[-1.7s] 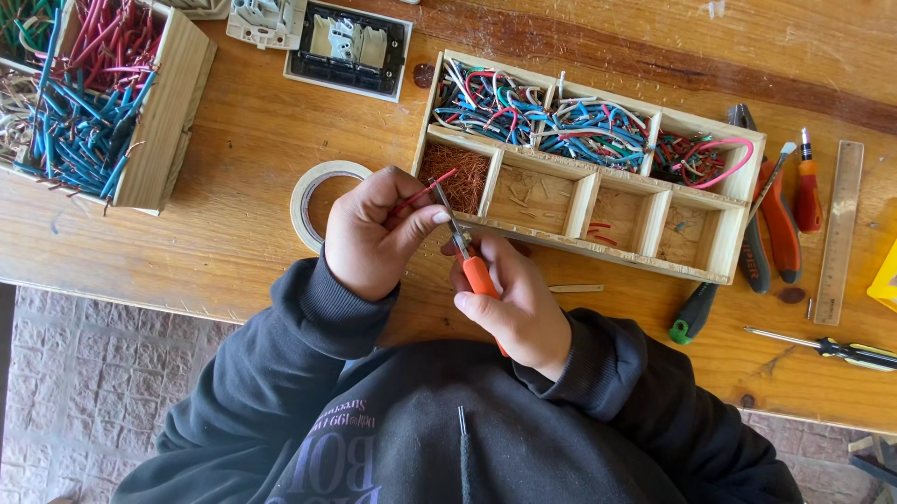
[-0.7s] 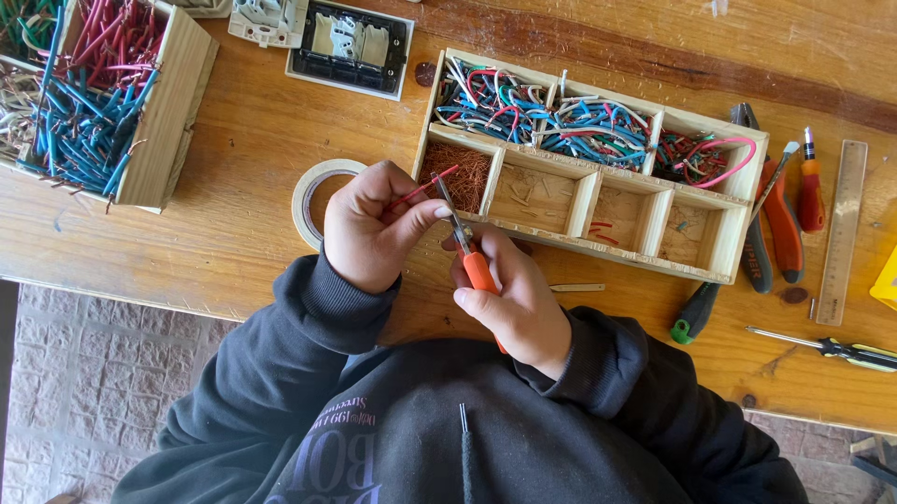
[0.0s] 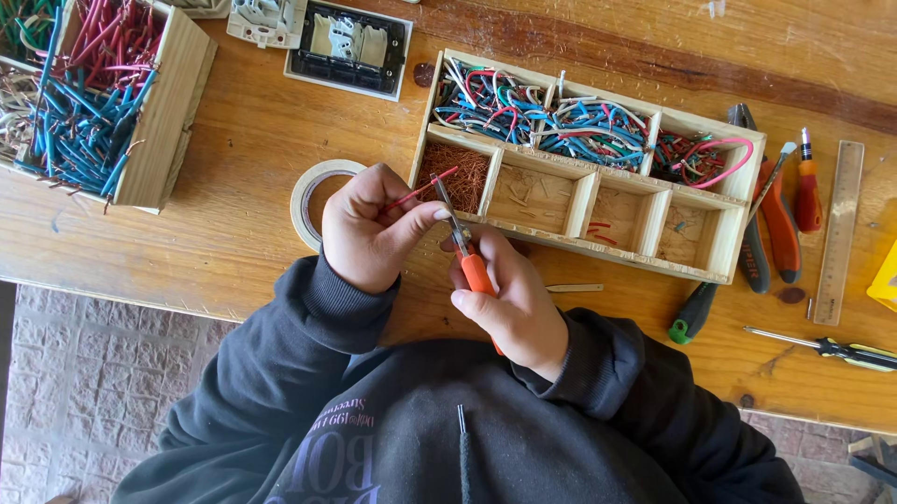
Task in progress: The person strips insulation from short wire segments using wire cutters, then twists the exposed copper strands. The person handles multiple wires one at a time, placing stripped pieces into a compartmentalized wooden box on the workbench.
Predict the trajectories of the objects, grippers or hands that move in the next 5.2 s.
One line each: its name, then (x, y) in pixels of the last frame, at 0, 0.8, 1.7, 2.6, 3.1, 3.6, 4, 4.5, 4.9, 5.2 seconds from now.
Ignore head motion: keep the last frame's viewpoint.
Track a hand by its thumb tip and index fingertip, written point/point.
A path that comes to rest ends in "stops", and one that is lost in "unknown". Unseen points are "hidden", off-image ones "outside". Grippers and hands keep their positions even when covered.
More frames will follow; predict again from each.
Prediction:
orange-handled cutters: (472, 265) (472, 262) (480, 256) (492, 252) (504, 280) (503, 286) (527, 272) (502, 270) (500, 274) (576, 335)
short red wire: (415, 193) (399, 199) (398, 185) (355, 189) (391, 188) (427, 179) (412, 184) (409, 171) (400, 188) (415, 256)
small red insulation piece: hidden (456, 168) (464, 162) (473, 164) (480, 198) (446, 242) (420, 276) stops
left hand: (444, 201)/(416, 212) (448, 202)/(406, 218) (443, 198)/(427, 193) (384, 199)/(380, 189) (409, 199)/(415, 190) (435, 194)/(449, 197) (404, 193)/(436, 194) (390, 177)/(414, 165) (394, 187)/(405, 184) (418, 252)/(418, 248)
right hand: (456, 293)/(445, 247) (454, 289)/(450, 243) (461, 283)/(455, 238) (474, 290)/(459, 246) (524, 343)/(456, 298) (528, 350)/(457, 307) (551, 339)/(475, 286) (511, 324)/(455, 252) (507, 329)/(454, 276) (587, 400)/(538, 296)

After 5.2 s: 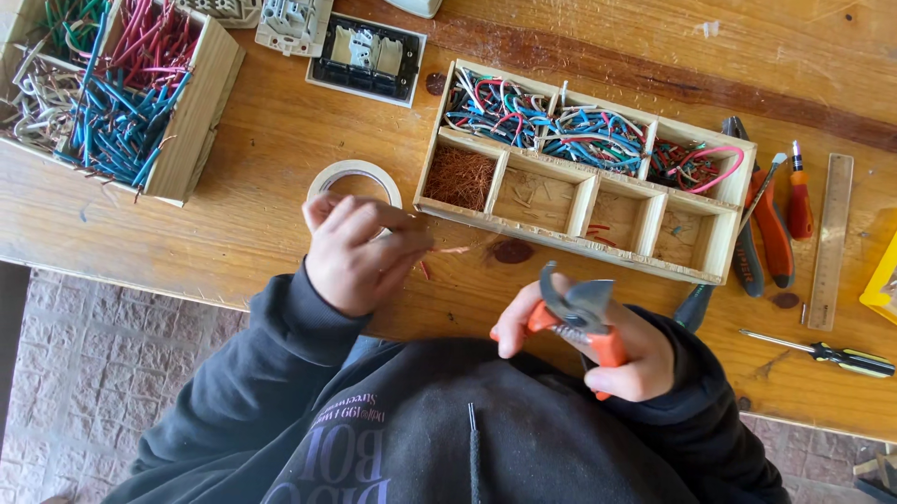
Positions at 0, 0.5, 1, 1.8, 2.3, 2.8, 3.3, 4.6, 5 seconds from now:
orange-handled cutters: (575, 322) (598, 305) (587, 279) (584, 277) (578, 279) (580, 282) (575, 282) stops
short red wire: (425, 249) (432, 209) stops
small red insulation piece: (426, 269) hidden hidden (552, 204) (550, 206) (556, 217) stops
left hand: (427, 247)/(427, 243) (428, 270)/(421, 269) (449, 248)/(453, 244) (546, 202)/(554, 193) (547, 219)/(549, 190) (554, 226)/(560, 202) (548, 225)/(553, 219) (549, 221)/(558, 218) (555, 221)/(561, 220)
right hand: (585, 385)/(539, 283) (613, 375)/(544, 292) (588, 345)/(527, 258) (581, 328)/(554, 300) (572, 328)/(543, 283) (574, 324)/(548, 287) (566, 325)/(540, 287) stops

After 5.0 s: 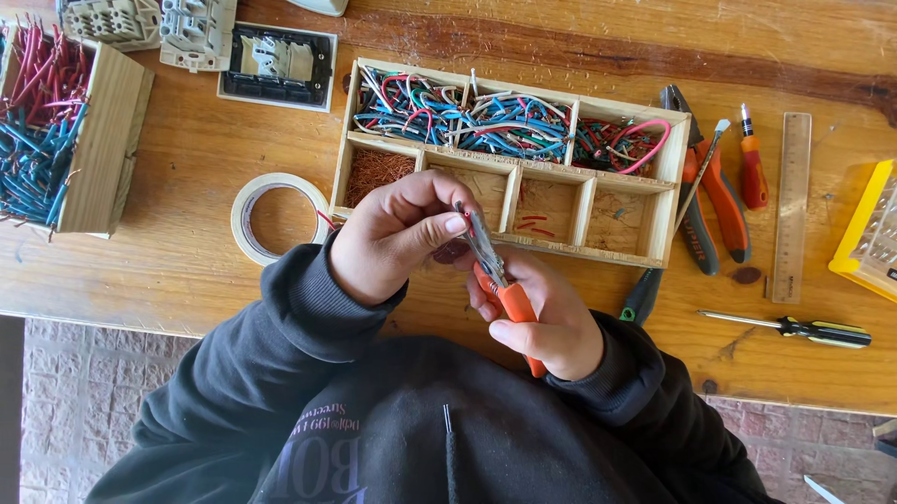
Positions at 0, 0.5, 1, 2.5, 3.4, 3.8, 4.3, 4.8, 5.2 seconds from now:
orange-handled cutters: (499, 283) (500, 282) (500, 281) (498, 289) (505, 291) (446, 316) (443, 304) stops
small red insulation piece: (465, 214) (463, 208) (463, 210) (457, 219) (468, 230) (405, 181) (433, 215) (474, 260) (483, 263)
left hand: (468, 219)/(476, 216) (470, 220)/(477, 215) (469, 220)/(473, 214) (462, 225)/(461, 218) (466, 217)/(467, 211) (389, 175)/(396, 169) (406, 211)/(415, 203) (466, 267)/(469, 247) (476, 268)/(477, 252)
right hand: (489, 329)/(468, 284) (489, 323)/(473, 290) (482, 319)/(469, 299) (486, 333)/(459, 283) (496, 340)/(467, 317) (441, 374)/(429, 290) (419, 315)/(420, 276) (456, 271)/(461, 244) (468, 275)/(478, 260)

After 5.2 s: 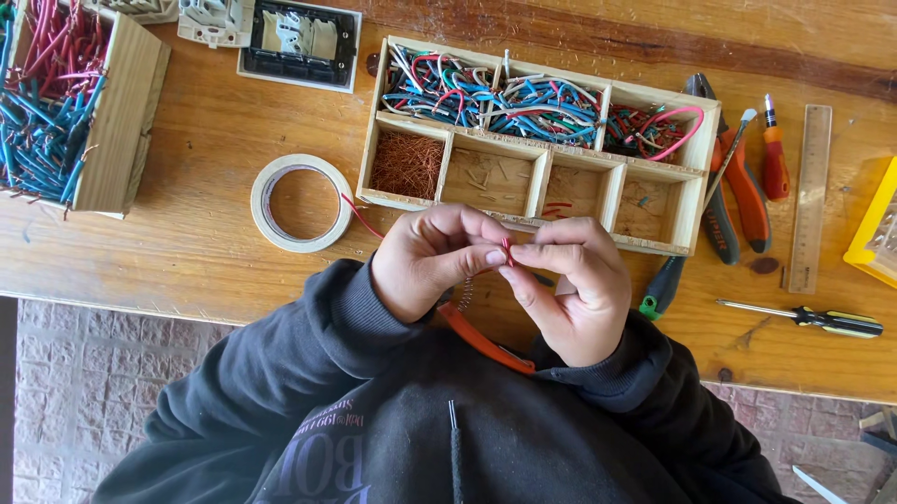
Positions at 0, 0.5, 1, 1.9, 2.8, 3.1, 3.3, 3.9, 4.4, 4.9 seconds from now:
short red wire: (360, 217) (360, 217) (359, 219) (358, 223) (362, 162) (372, 167) (336, 148) (325, 154) (370, 168) (377, 213)
small red insulation piece: (507, 252) (541, 224) (577, 194) stops
thin metal blade: (542, 279) (542, 279) (542, 279) (542, 279) (542, 279) (542, 279) (542, 279) (491, 264) (461, 256) (410, 242)
left hand: (510, 256)/(510, 240) (580, 188)/(578, 180) (489, 175)/(509, 154) (355, 228)/(347, 223) (361, 162)/(362, 158) (372, 167)/(373, 162) (331, 150)/(340, 151) (313, 127)/(323, 127) (360, 170)/(365, 165) (388, 215)/(394, 204)
right hand: (505, 262)/(516, 247) (559, 346)/(552, 346) (548, 340)/(537, 334) (462, 344)/(447, 272) (444, 332)/(437, 276) (520, 267)/(511, 251) (519, 275)/(513, 238) (519, 265)/(517, 254) (500, 263)/(497, 260) (444, 257)/(428, 255)

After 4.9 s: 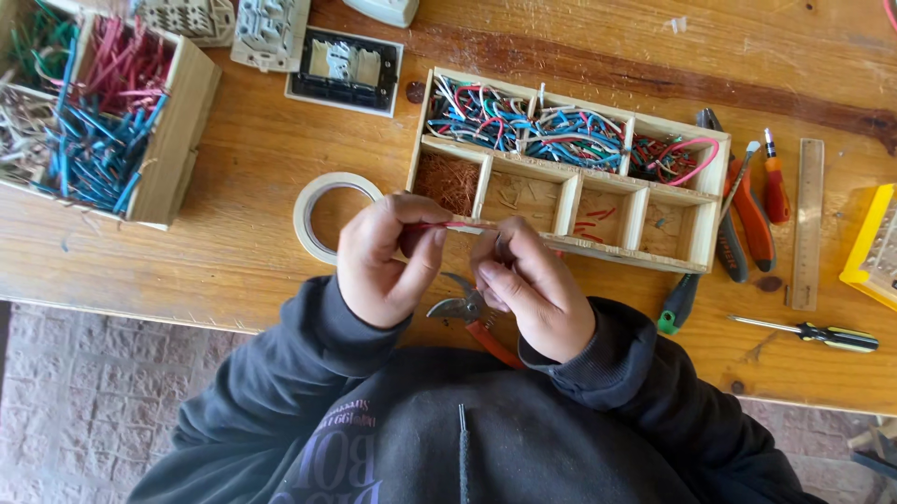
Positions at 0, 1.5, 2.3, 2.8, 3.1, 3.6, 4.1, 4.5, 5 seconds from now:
short red wire: (437, 225) (451, 239) (462, 249) (464, 247) (450, 235) (418, 215) (479, 260) (491, 256) (499, 252)
thin metal blade: (493, 249) (487, 236) (483, 244) (484, 243) (479, 239) (444, 252) (554, 262) (557, 259) (562, 260)
left hand: (443, 228)/(449, 217) (481, 235)/(482, 224) (477, 242)/(479, 238) (478, 242)/(475, 238) (468, 230)/(464, 226) (414, 216)/(426, 209) (488, 267)/(492, 257) (482, 266)/(482, 265) (481, 252)/(497, 277)
right hand: (489, 269)/(472, 267) (487, 242)/(468, 277) (484, 255)/(470, 295) (485, 254)/(471, 294) (478, 250)/(459, 285) (452, 261)/(440, 235) (515, 243)/(505, 247) stops

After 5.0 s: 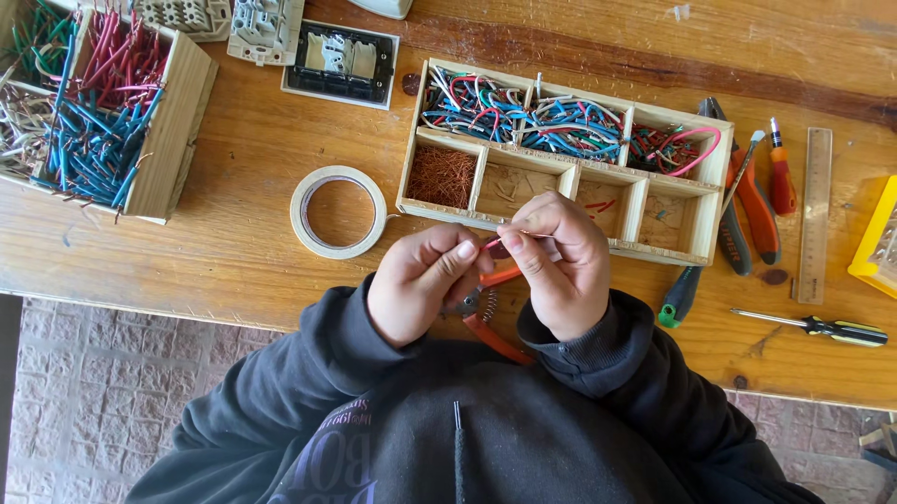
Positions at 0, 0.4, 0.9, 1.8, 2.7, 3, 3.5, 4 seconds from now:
short red wire: (492, 244) (495, 244) (504, 245) (525, 269) (501, 266) (496, 257) (506, 269) (492, 275)
left hand: (475, 244)/(491, 269) (496, 254)/(485, 247) (511, 275)/(496, 241) (505, 278)/(505, 301) (496, 272)/(504, 298) (487, 265)/(500, 287) (490, 268)/(507, 290) (511, 285)/(507, 288)
right hand: (507, 232)/(505, 239) (508, 237)/(505, 242) (509, 241)/(510, 249) (518, 275)/(512, 274) (509, 264)/(504, 256) (538, 247)/(520, 220) (525, 262)/(506, 256) (516, 259)/(504, 258)

